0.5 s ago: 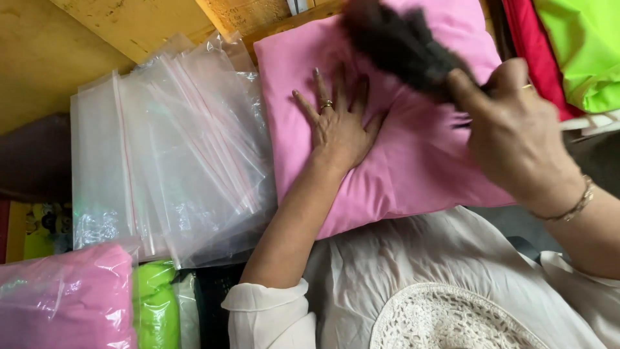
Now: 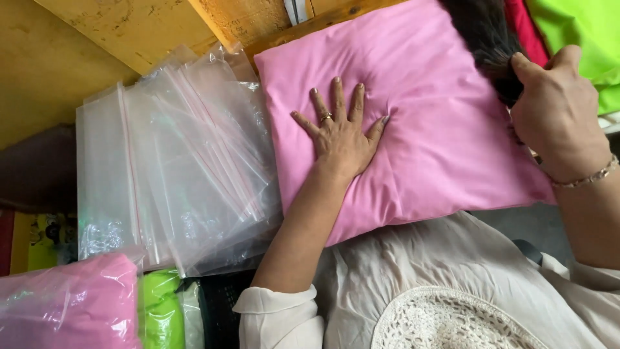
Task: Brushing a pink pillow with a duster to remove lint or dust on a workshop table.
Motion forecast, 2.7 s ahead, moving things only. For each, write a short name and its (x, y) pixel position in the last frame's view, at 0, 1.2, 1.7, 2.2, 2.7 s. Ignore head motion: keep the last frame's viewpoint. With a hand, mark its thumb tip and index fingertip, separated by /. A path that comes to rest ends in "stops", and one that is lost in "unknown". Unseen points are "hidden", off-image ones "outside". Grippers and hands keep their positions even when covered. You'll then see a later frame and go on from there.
dark feather duster: (487, 37) (459, 49) (465, 57) (471, 34) (496, 79)
pink pillow: (399, 116) (399, 116) (399, 116) (393, 122) (376, 116)
left hand: (386, 116)/(359, 82) (388, 117)/(359, 84) (388, 118)/(358, 83) (339, 110)/(338, 113) (334, 102)/(326, 97)
right hand: (530, 89)/(508, 56) (506, 89)/(491, 63) (509, 102)/(496, 79) (507, 63)/(493, 42) (473, 36)/(477, 68)

